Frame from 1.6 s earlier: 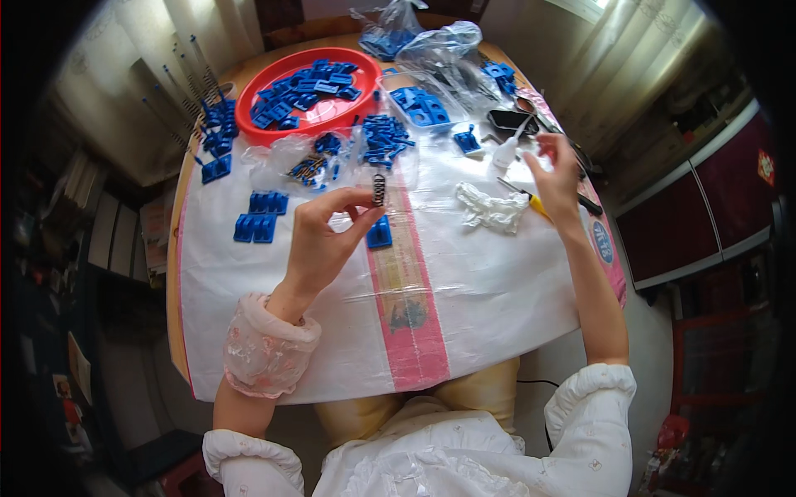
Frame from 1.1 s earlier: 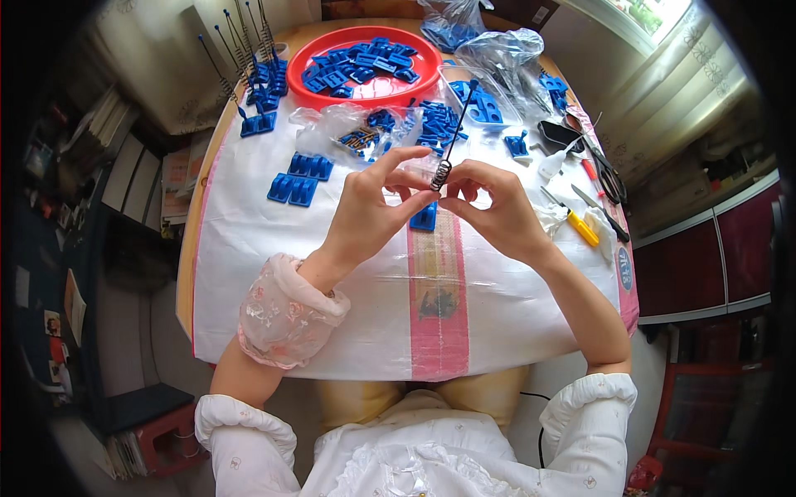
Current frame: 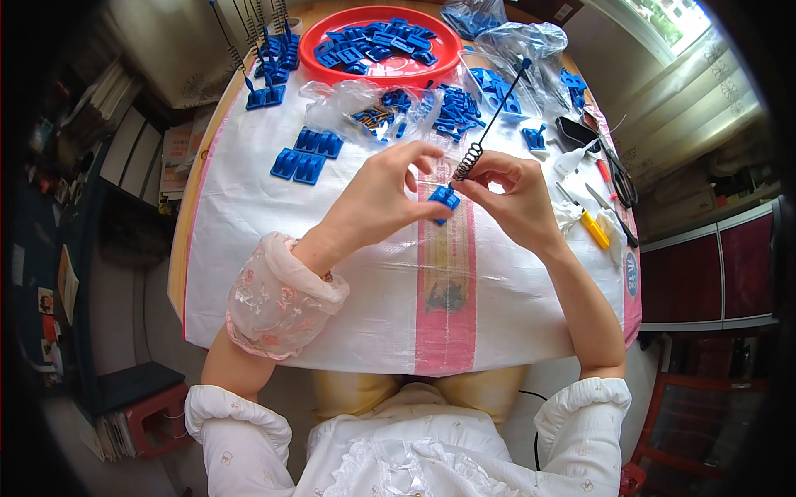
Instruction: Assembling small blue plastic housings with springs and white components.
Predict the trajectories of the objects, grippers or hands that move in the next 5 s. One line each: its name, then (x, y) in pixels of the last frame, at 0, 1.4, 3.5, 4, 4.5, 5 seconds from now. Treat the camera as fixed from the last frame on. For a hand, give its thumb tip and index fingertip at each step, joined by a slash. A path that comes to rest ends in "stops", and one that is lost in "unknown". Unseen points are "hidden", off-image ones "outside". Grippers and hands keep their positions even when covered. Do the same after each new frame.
left hand: (450, 215)/(444, 155) (433, 215)/(440, 188) (432, 217)/(439, 190) unknown

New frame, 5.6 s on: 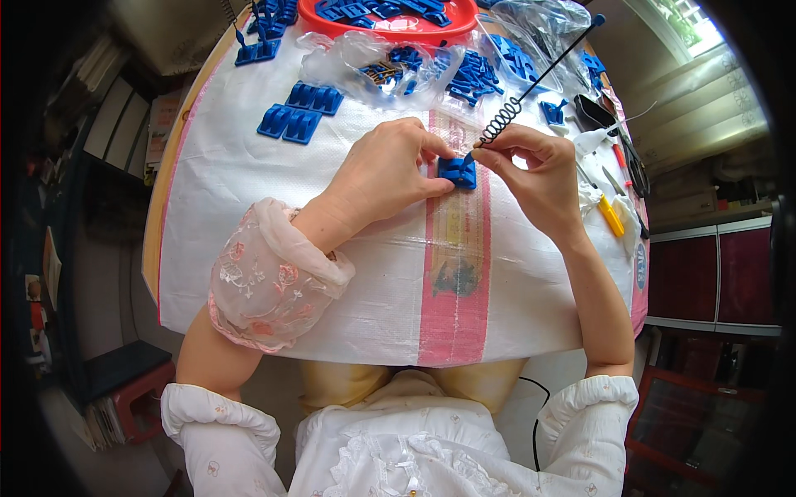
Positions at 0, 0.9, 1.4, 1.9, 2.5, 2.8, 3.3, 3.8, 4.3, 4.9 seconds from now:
black coiled antenna rod with blue tip: (512, 107) (527, 95) (526, 93) (526, 91) (524, 91) (523, 91) (520, 88) (518, 87) (519, 82) (491, 66)
blue plastic base with swivel stem: (456, 173) (464, 172) (465, 172) (464, 172) (463, 172) (463, 173) (463, 172) (461, 172) (461, 170) (464, 159)
left hand: (451, 188)/(447, 159) (472, 163)/(462, 152) (474, 162)/(461, 152) (471, 161)/(459, 152) (471, 163)/(460, 154) (471, 163)/(461, 154) (471, 161)/(463, 153) (468, 161)/(465, 154) (467, 160)/(463, 152) (467, 148)/(471, 142)
right hand: (478, 154)/(479, 150) (484, 146)/(482, 137) (484, 147)/(481, 136) (483, 146)/(481, 137) (483, 145)/(480, 136) (484, 143)/(480, 137) (481, 144)/(479, 137) (479, 144)/(478, 139) (486, 138)/(484, 125) (499, 130)/(492, 116)

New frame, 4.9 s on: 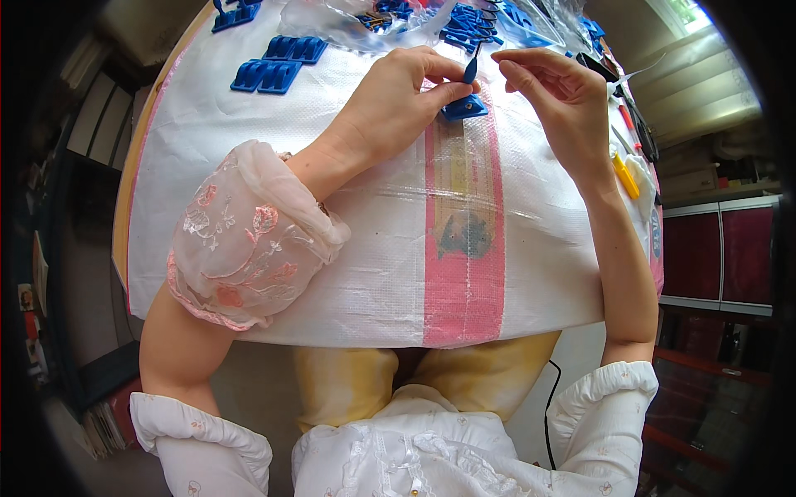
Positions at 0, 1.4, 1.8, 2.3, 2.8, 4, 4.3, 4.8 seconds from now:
black coiled antenna rod with blue tip: (490, 6) (529, 30) (528, 27) (531, 29) (532, 29) (517, 51) (517, 56) (502, 55)
blue plastic base with swivel stem: (465, 106) (465, 120) (465, 120) (466, 121) (465, 122) (456, 115) stops
left hand: (468, 92)/(472, 88) (469, 108)/(469, 99) (468, 107)/(468, 100) (467, 107)/(469, 101) (469, 108)/(469, 100) (471, 138)/(468, 89) (471, 141)/(467, 88) (480, 142)/(468, 90)
right hand: (503, 70)/(494, 56) (483, 87)/(483, 79) (481, 87)/(480, 76) (483, 84)/(480, 74) (481, 87)/(478, 75) (481, 98)/(483, 86) (481, 99)/(490, 91) (474, 101)/(483, 93)

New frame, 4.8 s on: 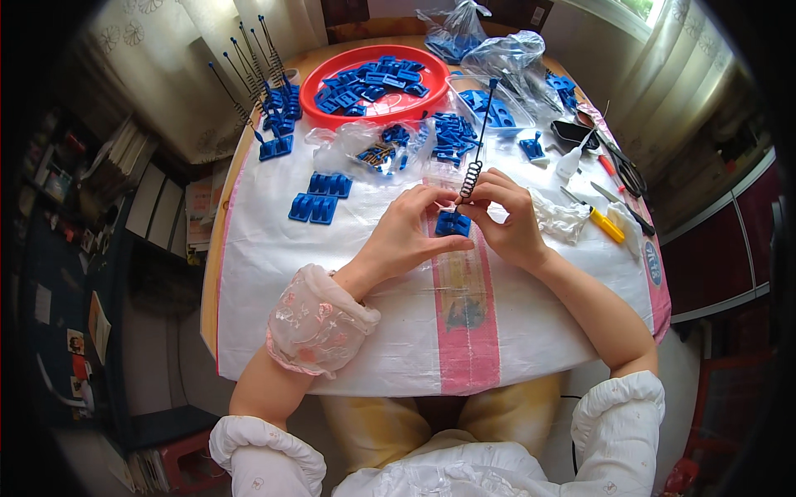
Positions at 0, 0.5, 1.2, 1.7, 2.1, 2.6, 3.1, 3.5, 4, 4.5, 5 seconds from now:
black coiled antenna rod with blue tip: (475, 168) (474, 168) (475, 177) (477, 192) (479, 176) (482, 174) (484, 168) (479, 178) (521, 133) (545, 145) (548, 148)
blue plastic base with swivel stem: (453, 225) (453, 226) (453, 225) (452, 226) (456, 226) (454, 227) (454, 226) (454, 227) (470, 210) (461, 189) (455, 197)
left hand: (470, 241)/(458, 201) (427, 182)/(436, 191) (428, 202)/(405, 222) (429, 216)/(399, 232) (428, 210)/(402, 223) (431, 207)/(411, 224) (434, 203)/(417, 218) (434, 211)/(417, 225) (439, 200)/(423, 214) (454, 195)/(454, 185) (450, 192)/(455, 189)
right hand: (462, 210)/(466, 203) (461, 210)/(467, 204) (461, 213)/(469, 208) (464, 218)/(466, 210) (465, 213)/(472, 207) (465, 213)/(470, 207) (468, 209)/(470, 201) (468, 213)/(469, 206) (495, 176)/(490, 177) (509, 168)/(500, 164) (502, 179)/(495, 172)

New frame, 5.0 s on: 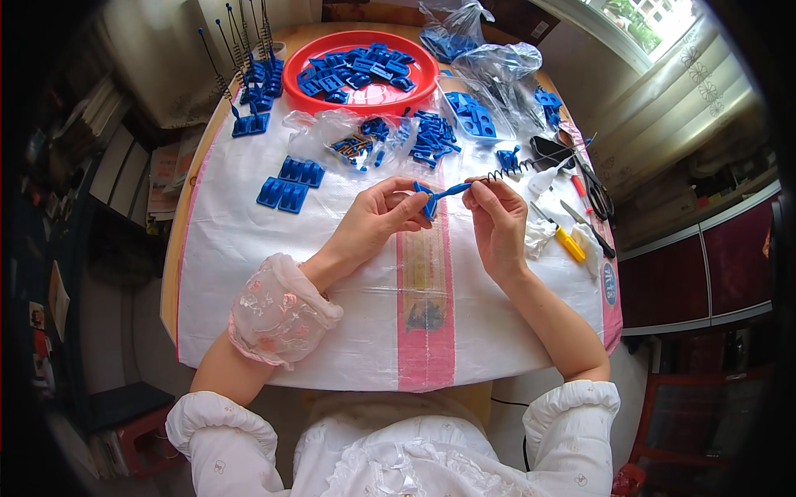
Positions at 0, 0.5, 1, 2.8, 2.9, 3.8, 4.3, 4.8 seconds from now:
black coiled antenna rod with blue tip: (526, 166) (529, 179) (535, 196) stops
left hand: (424, 196)/(427, 191) (405, 181)/(417, 195) (402, 180)/(423, 204) (423, 201)/(426, 169) (421, 198)/(428, 176) (416, 197)/(426, 184) (412, 195)/(424, 185) (410, 193)/(424, 186)
right hand: (476, 189)/(470, 181) (468, 193)/(468, 186) (461, 199)/(464, 196) (463, 196)/(465, 182) (462, 197)/(464, 183) stops

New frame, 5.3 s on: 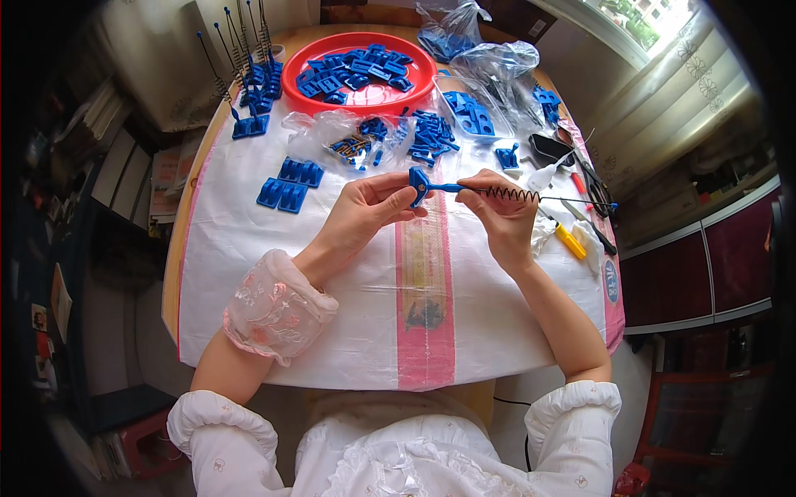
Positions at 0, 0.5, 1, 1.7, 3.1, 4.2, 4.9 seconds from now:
black coiled antenna rod with blue tip: (535, 195) (534, 199) (534, 199) (536, 197) (535, 196) (528, 173) (496, 174)
blue plastic base with swivel stem: (419, 186) (419, 186) (420, 186) (420, 186) (417, 187) (419, 204) (426, 222)
left hand: (413, 192)/(421, 181) (411, 190)/(422, 181) (410, 188)/(423, 183) (410, 187)/(423, 182) (410, 189)/(423, 186) (408, 180)/(426, 196) (424, 215)/(433, 202)
right hand: (458, 196)/(458, 182) (457, 199)/(458, 182) (459, 198)/(458, 185) (459, 195)/(459, 182) (457, 197)/(456, 183) (455, 194)/(452, 187) (451, 205)/(449, 200)

